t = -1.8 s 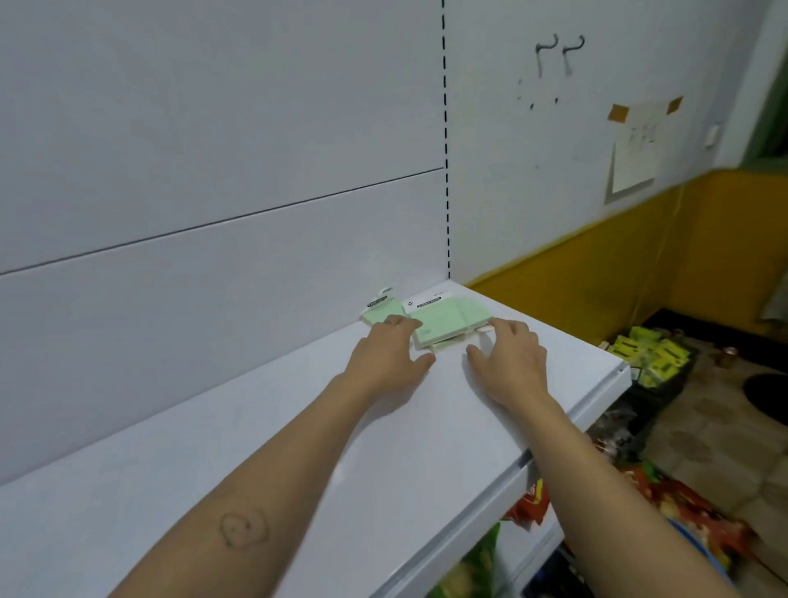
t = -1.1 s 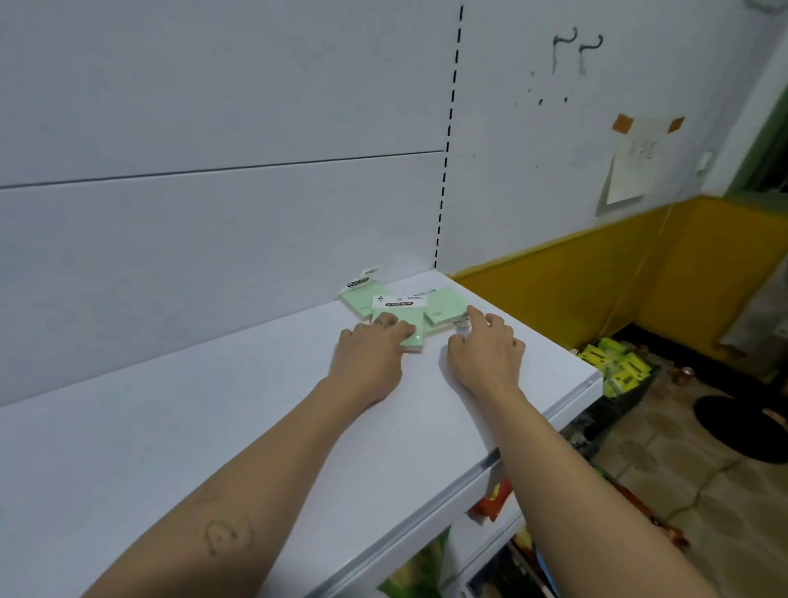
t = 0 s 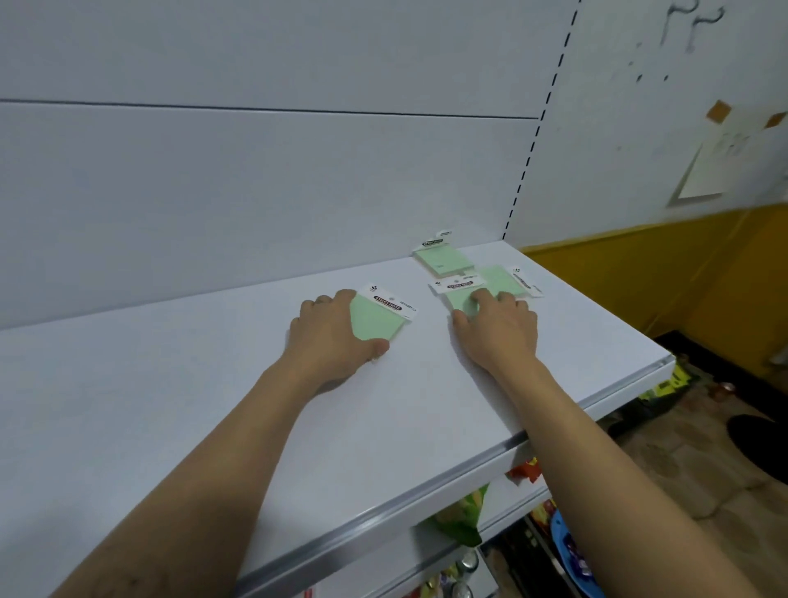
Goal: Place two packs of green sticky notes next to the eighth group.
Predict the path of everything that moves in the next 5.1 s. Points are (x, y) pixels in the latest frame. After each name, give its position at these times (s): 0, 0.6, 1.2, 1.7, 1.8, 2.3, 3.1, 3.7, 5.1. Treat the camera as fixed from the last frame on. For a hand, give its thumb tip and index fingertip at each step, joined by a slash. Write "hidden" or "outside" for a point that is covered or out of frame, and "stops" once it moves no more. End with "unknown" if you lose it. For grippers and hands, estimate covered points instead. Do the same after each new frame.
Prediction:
green sticky note pack: (377, 316) (367, 319) (95, 300) outside outside outside outside outside outside
green sticky note pack: (464, 295) (445, 345) (225, 294) outside outside outside outside outside hidden
left hand: (385, 339)/(351, 290) (349, 311)/(344, 304) (55, 336)/(25, 317) outside outside outside outside outside outside
right hand: (460, 309)/(479, 298) (443, 335)/(462, 327) (252, 297)/(251, 270) outside outside outside outside outside outside

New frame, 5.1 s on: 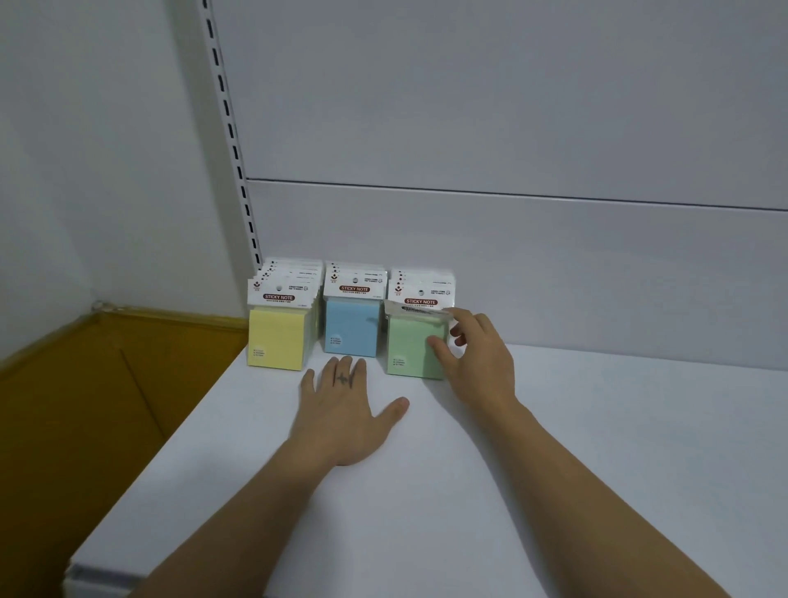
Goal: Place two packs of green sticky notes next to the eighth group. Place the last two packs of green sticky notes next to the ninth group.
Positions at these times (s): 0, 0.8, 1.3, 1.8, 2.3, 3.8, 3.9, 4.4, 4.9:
left hand: (401, 395)/(358, 354) (490, 349)/(467, 311) (757, 349)/(714, 291) outside outside outside outside outside outside
right hand: (433, 336)/(444, 310) (530, 340)/(552, 286) outside outside outside outside outside outside outside

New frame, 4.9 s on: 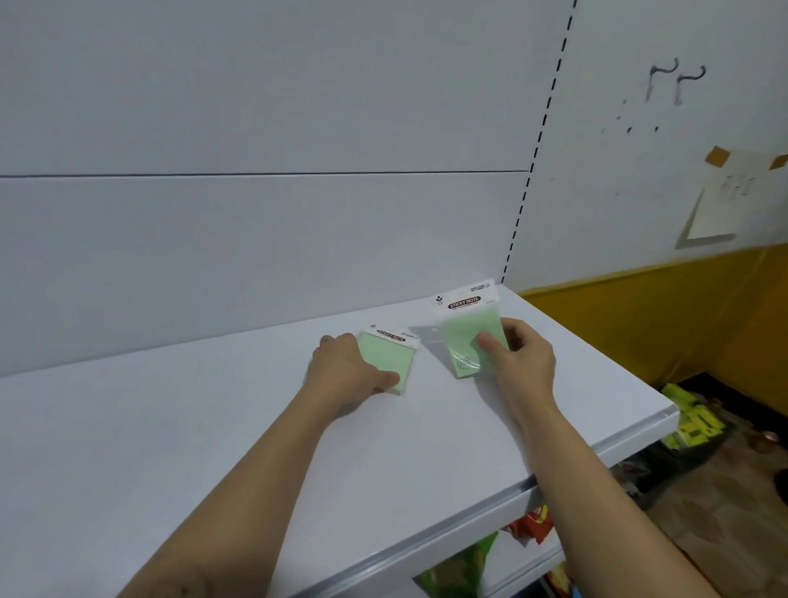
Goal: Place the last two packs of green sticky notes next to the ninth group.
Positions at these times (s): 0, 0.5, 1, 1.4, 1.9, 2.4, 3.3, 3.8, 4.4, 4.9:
green sticky note pack: (387, 358) (382, 340) (318, 299) (129, 291) outside outside outside outside outside outside
green sticky note pack: (472, 332) (470, 325) (402, 299) (215, 271) outside outside outside outside hidden hidden
left hand: (399, 379)/(363, 355) (365, 350)/(356, 342) (295, 317)/(281, 306) (90, 313)/(66, 308) outside outside outside outside outside outside
right hand: (483, 338)/(484, 328) (479, 338)/(481, 334) (420, 315)/(423, 302) (258, 288)/(255, 276) outside outside outside outside outside outside

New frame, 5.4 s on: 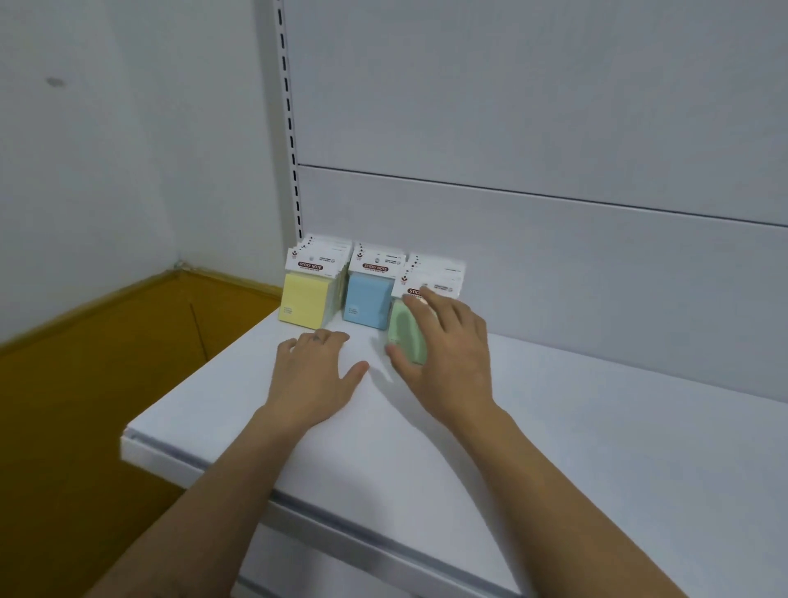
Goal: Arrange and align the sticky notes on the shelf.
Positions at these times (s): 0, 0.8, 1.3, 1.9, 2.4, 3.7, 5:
left hand: (365, 355)/(346, 328) (280, 345)/(258, 294) (287, 312)/(289, 261) (296, 307)/(296, 251) (300, 305)/(300, 268) (359, 280)/(377, 269) (397, 355)/(403, 305)
right hand: (393, 340)/(411, 298) (319, 353)/(337, 287) (293, 315)/(318, 269) (311, 310)/(325, 278) (329, 310)/(325, 308) (338, 317)/(350, 308) (432, 366)/(433, 317)

